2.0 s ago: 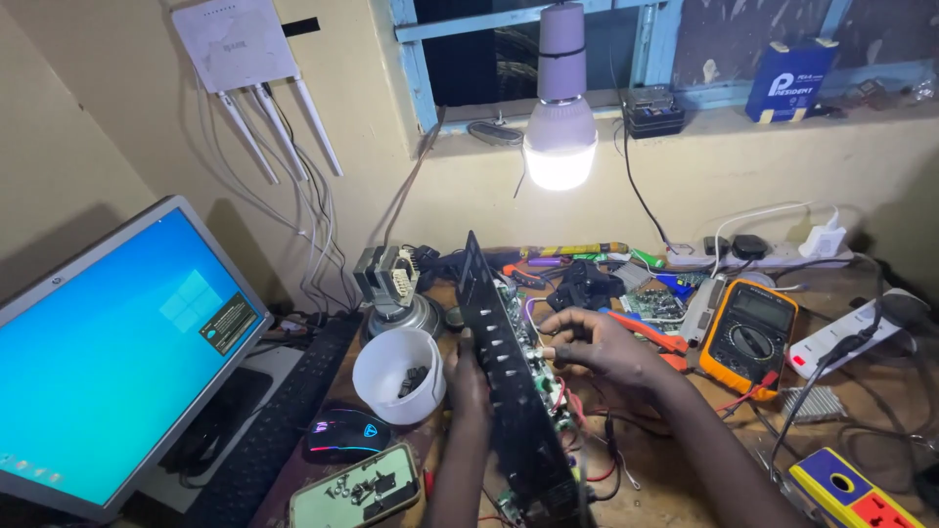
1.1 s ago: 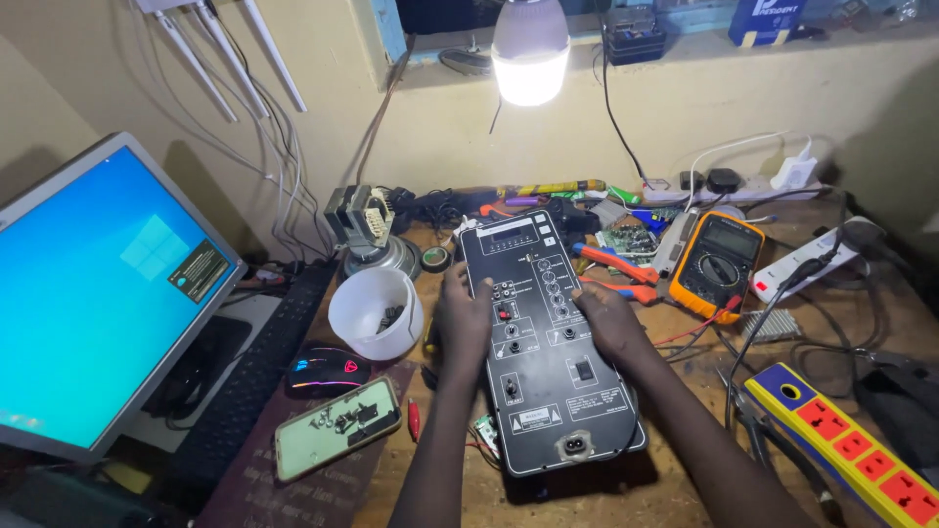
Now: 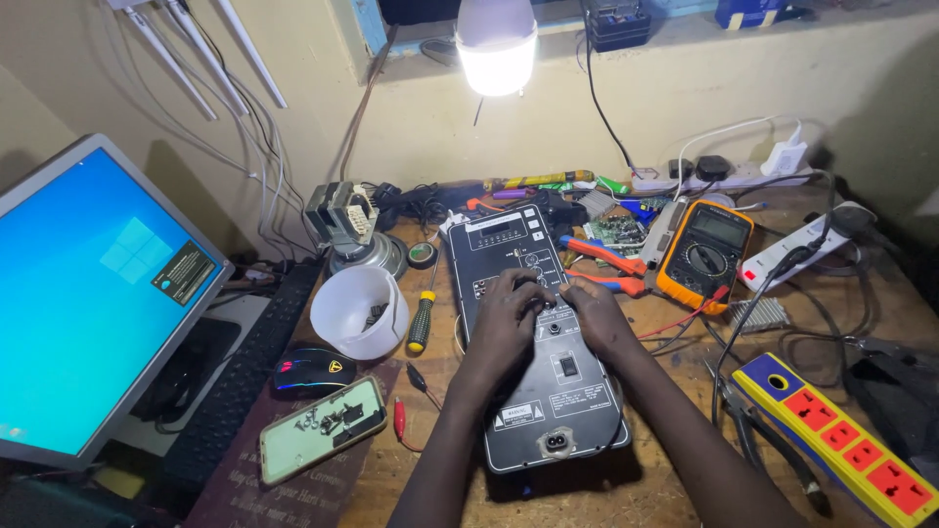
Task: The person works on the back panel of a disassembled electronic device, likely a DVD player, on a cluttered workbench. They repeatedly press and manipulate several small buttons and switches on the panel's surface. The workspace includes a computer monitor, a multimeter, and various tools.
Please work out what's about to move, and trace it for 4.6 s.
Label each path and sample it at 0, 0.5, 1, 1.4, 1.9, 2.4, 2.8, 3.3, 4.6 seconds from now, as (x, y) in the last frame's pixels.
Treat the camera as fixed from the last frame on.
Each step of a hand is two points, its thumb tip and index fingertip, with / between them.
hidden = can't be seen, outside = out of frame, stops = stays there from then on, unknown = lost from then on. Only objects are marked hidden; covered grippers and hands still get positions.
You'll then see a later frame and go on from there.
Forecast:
left hand: (542, 306)/(551, 303) (549, 305)/(554, 304) (547, 303)/(555, 298) (546, 308)/(553, 296) (547, 310)/(556, 294) (548, 309)/(550, 294) (551, 310)/(554, 297) (467, 294)/(460, 277) (492, 332)/(505, 324)
right hand: (560, 289)/(553, 297) (561, 288)/(552, 296) (563, 295)/(564, 318) (548, 300)/(549, 319) (556, 299)/(564, 322) stops

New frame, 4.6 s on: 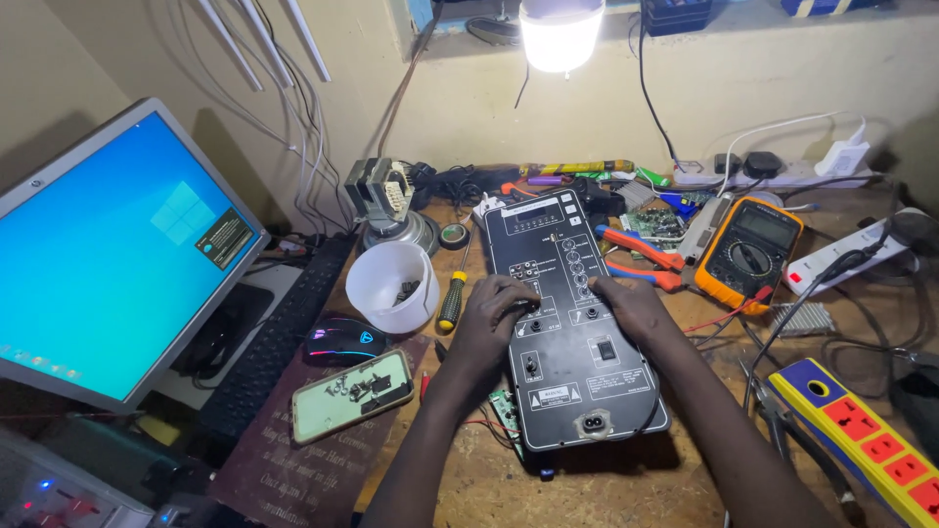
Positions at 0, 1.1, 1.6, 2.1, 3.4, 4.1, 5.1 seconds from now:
small white plastic tub: (393, 286) (421, 290) (427, 285) (425, 270) stops
left hand: (529, 314)/(542, 307) (378, 297)/(382, 260) (357, 291)/(359, 261) (333, 409)/(335, 399) (425, 356)/(418, 354) (525, 286)/(532, 277) (542, 298)/(551, 289)
right hand: (592, 289)/(594, 307) (548, 260)/(553, 235) (457, 276)/(461, 257) (407, 303)/(408, 292) (479, 314)/(488, 298) (588, 285)/(582, 274) (605, 292)/(593, 282)

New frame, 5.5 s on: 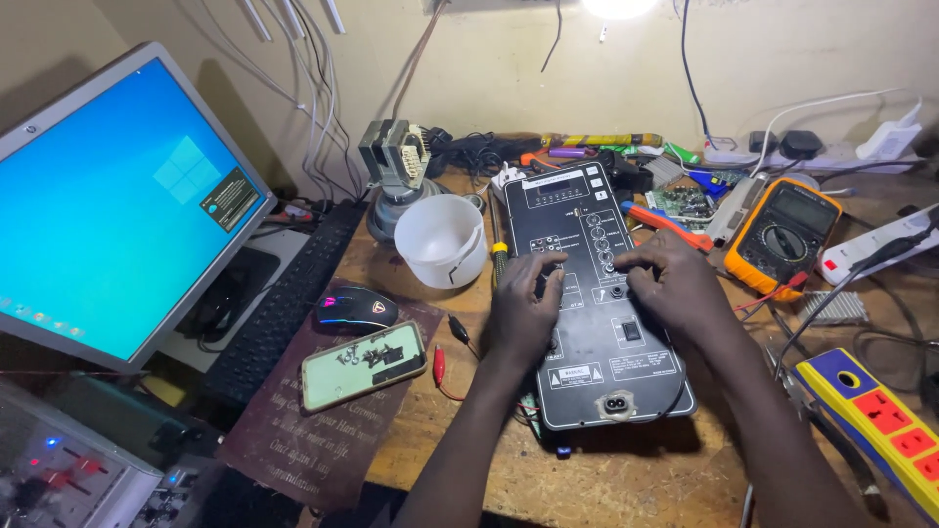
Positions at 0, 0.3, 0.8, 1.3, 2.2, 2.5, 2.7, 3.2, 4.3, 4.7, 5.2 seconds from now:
left hand: (560, 275)/(569, 263) (547, 276)/(554, 263) (554, 278)/(561, 279) (556, 282)/(560, 282) (558, 288)/(553, 279) (549, 289)/(552, 278) (557, 288)/(556, 274) (563, 289)/(553, 281) (550, 294)/(554, 281) (555, 288)/(545, 284) (554, 287)/(546, 280)
right hand: (637, 274)/(620, 264) (639, 274)/(621, 262) (644, 266)/(630, 255) (640, 264)/(632, 251) (640, 265)/(631, 251) (639, 262)/(633, 246) (623, 259)/(636, 253) (612, 267)/(609, 266) stops

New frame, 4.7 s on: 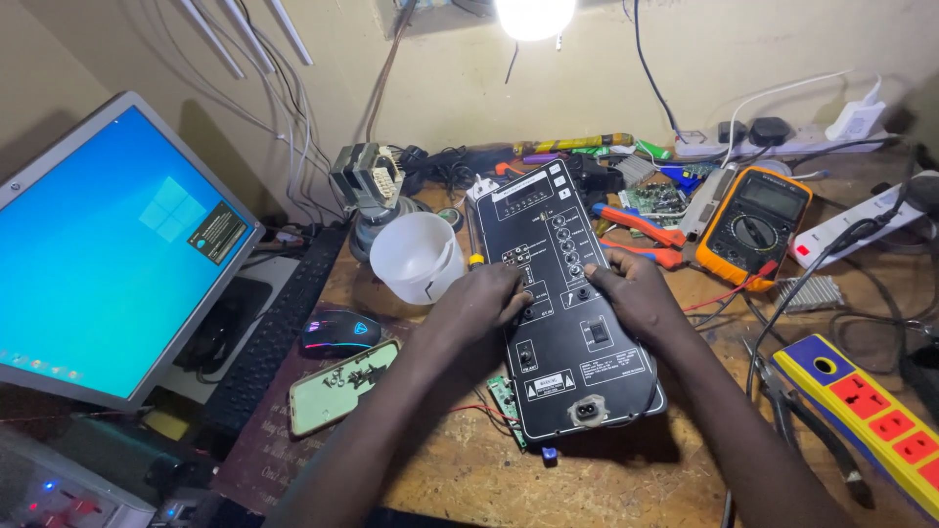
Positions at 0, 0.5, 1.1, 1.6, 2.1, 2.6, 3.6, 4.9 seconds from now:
left hand: (525, 297)/(516, 294) (525, 296)/(518, 289) (524, 303)/(530, 283) (519, 310)/(527, 284) (523, 302)/(528, 280) stops

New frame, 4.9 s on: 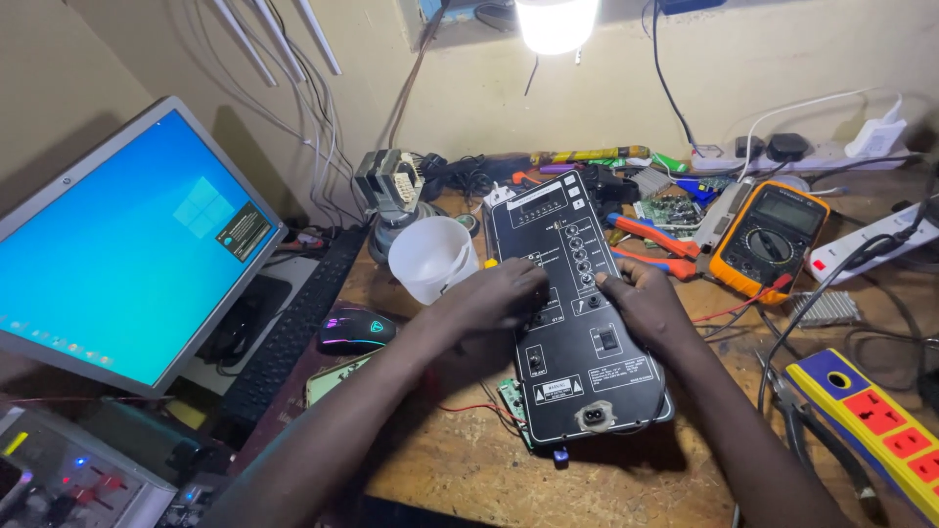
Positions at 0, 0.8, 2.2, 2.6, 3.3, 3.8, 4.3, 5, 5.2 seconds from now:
left hand: (531, 305)/(541, 281) (537, 314)/(540, 296) (574, 293)/(583, 265) (582, 290)/(592, 257) (590, 281)/(572, 261) (580, 283)/(573, 259) (596, 278)/(579, 262) (596, 275)/(575, 282) (586, 282)/(579, 283)

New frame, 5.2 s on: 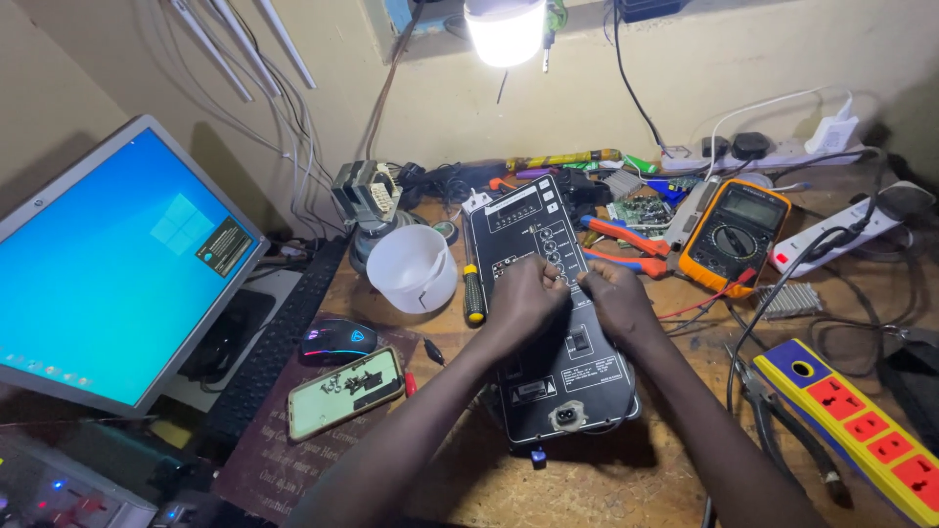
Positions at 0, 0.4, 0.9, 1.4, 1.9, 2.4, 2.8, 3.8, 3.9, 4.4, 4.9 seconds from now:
left hand: (559, 283)/(552, 285) (563, 281)/(553, 287) (568, 279)/(551, 283) (568, 281)/(551, 286) (564, 284)/(551, 282) (561, 282)/(554, 281) (572, 288)/(556, 284) (563, 286)/(564, 270) (560, 288)/(566, 262) (518, 306)/(505, 298) (513, 307)/(506, 300)

